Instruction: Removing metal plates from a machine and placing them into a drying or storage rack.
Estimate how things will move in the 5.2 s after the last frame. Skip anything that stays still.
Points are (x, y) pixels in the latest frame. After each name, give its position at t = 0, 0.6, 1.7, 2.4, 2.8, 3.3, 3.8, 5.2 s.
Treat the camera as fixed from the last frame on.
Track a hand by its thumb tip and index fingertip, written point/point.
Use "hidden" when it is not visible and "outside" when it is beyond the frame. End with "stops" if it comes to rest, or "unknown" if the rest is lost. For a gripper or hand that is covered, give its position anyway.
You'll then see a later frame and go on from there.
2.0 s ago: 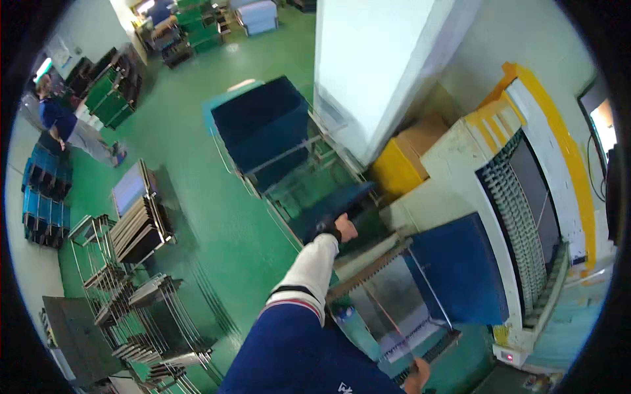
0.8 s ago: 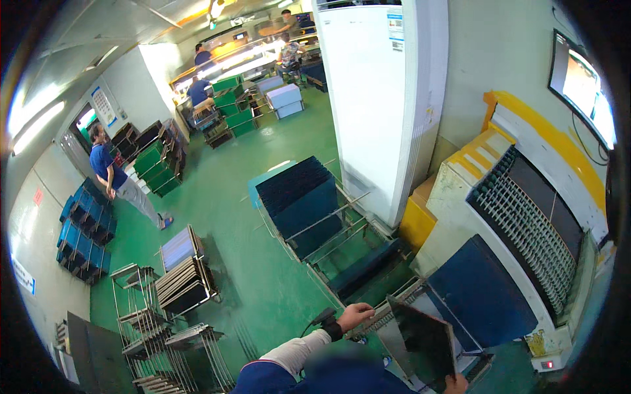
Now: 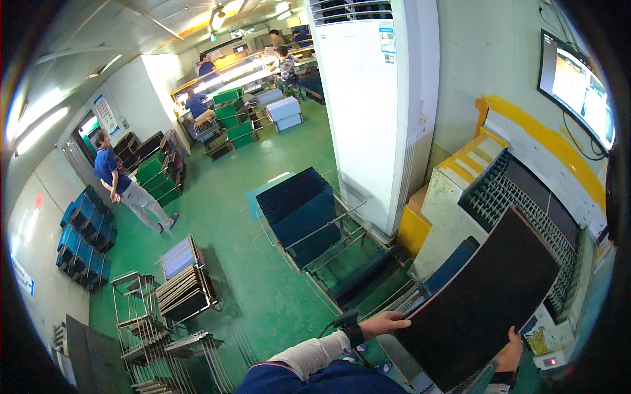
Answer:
black copper-edged plate: (477, 301) (468, 287) (465, 258) (487, 233) (490, 221) (496, 218) (519, 188) (519, 188)
black copper-edged plate: (480, 301) (473, 287) (504, 285) (541, 280) (539, 277) (543, 270) (551, 261) (555, 258)
left hand: (409, 324)/(409, 319) (413, 300)/(412, 304) (438, 274)/(448, 282) (448, 232)/(453, 242) (450, 221)/(455, 227) (459, 233)/(461, 230) (426, 287)/(431, 287) (357, 324)/(359, 325)
right hand: (515, 326)/(512, 320) (506, 312)/(500, 311) (509, 359)/(508, 355) (540, 339)/(536, 339) (542, 335)/(539, 335) (543, 326)/(539, 327) (509, 277)/(520, 264) (528, 259)/(542, 254)

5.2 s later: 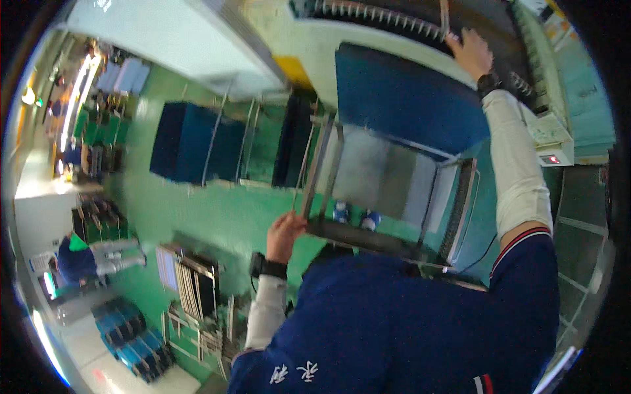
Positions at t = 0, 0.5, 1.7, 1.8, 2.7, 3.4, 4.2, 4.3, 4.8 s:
black copper-edged plate: (488, 34) outside stops
black copper-edged plate: (365, 239) (365, 239) (401, 180) (433, 146) (426, 59) (437, 39) (441, 31) (439, 30) (423, 27)
slotted metal rack: (386, 192) (379, 194) (361, 200) (357, 192) (381, 182) (383, 191) stops
left hand: (289, 216)/(296, 214) (291, 226)/(293, 225) (301, 219)/(302, 215) (301, 219)/(302, 216) (310, 217)/(308, 214) (300, 223)/(299, 220) (319, 236)/(315, 237) (327, 239)/(324, 241) (343, 245)/(333, 247)
right hand: (447, 41)/(464, 31) (370, 236)/(371, 218) (454, 234)/(454, 234) (479, 210)/(477, 210) (463, 103)/(458, 102) (451, 79)/(437, 82) (445, 66)/(434, 70) (445, 64)/(434, 68) (441, 58)/(429, 67)

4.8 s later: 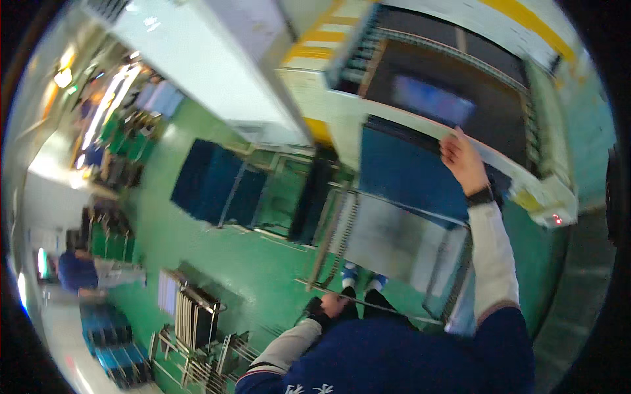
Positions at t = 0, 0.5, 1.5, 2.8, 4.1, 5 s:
black copper-edged plate: (446, 103) (439, 75) (439, 75) (439, 75) hidden hidden
slotted metal rack: (392, 256) (389, 250) (380, 244) (401, 252) (229, 329) outside
left hand: (350, 301)/(339, 302) (352, 298)/(351, 306) (361, 309)/(357, 310) (323, 284)/(323, 286) (233, 389)/(240, 390) outside
right hand: (459, 131)/(448, 140) (387, 189)/(393, 200) (389, 197)/(386, 199) (453, 236)/(453, 238) (259, 267)/(264, 277) (205, 369)/(212, 368)

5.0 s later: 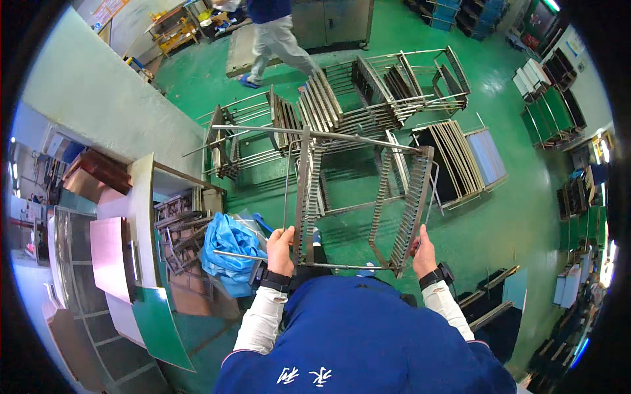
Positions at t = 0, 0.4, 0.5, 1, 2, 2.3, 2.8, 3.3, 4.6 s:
slotted metal rack: (357, 200) (333, 183) (338, 180) (358, 167) (354, 175) (355, 175) (387, 167) stops
left hand: (291, 228)/(290, 235) (271, 200)/(269, 206) (280, 197)/(277, 203) (310, 185)/(312, 191) (321, 203)/(313, 203) (312, 208)/(312, 211) (296, 220)/(293, 220) (325, 199)/(324, 201) (440, 200)/(437, 201)
right hand: (426, 226)/(419, 242) (396, 197)/(395, 212) (399, 191)/(400, 206) (413, 166)/(413, 177) (403, 177)/(407, 179) (403, 175)/(406, 176) (408, 183)/(412, 185) (404, 209)/(406, 214) (405, 300)/(400, 302)

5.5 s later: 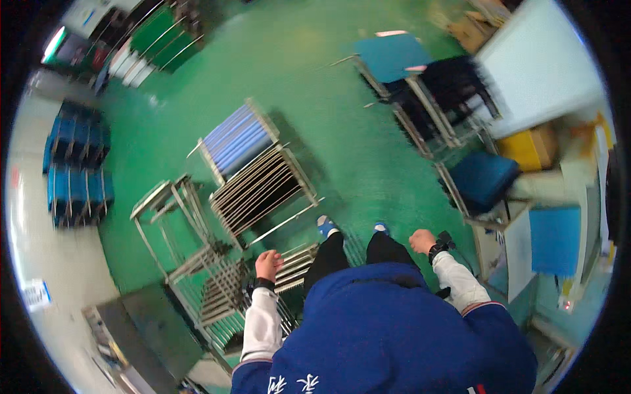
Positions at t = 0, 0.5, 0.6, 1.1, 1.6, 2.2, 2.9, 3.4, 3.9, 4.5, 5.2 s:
metal rack full of black plates: (261, 195) (261, 195) (261, 195) (261, 195) (261, 195) (260, 199) (264, 202) (270, 197) (307, 190) (357, 214) (443, 260)
left hand: (273, 251)/(275, 252) (245, 257)/(247, 257) (240, 254)/(242, 254) (206, 229)/(206, 229) (200, 211)/(202, 212) (218, 227)/(223, 233) (218, 226)/(225, 231) (214, 215)/(219, 218) (225, 192)/(227, 189) (265, 152)/(272, 159) (435, 193)/(430, 193)
right hand: (411, 238)/(412, 244) (371, 195)/(373, 197) (366, 189)/(369, 190) (336, 160)/(342, 160) (295, 153)/(302, 158) (300, 175)/(313, 175) (306, 167)/(308, 173) (329, 168)/(336, 176) (393, 189)/(393, 195) (430, 269)/(424, 272) (453, 326)/(447, 319)

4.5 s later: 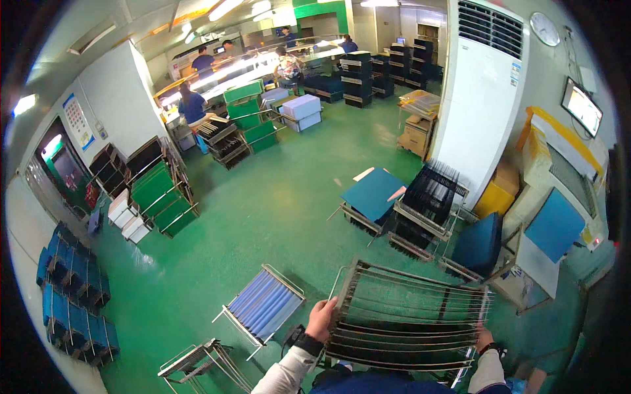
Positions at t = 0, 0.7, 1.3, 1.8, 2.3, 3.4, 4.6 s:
metal rack full of black plates: (406, 320) (482, 310) (506, 311) (530, 300) (543, 287) (542, 272) (549, 269)
left hand: (334, 298)/(337, 302) (456, 270)/(452, 274) (502, 262)/(497, 265) (526, 238)/(524, 241) (540, 233)/(539, 237) (533, 236)/(531, 241) (530, 237)/(530, 240)
right hand: (476, 326)/(473, 333) (519, 346)/(512, 346) (527, 353)/(521, 355) (533, 362)/(528, 364) (549, 340)/(545, 339) (553, 312)/(555, 309) (568, 286)/(566, 289)

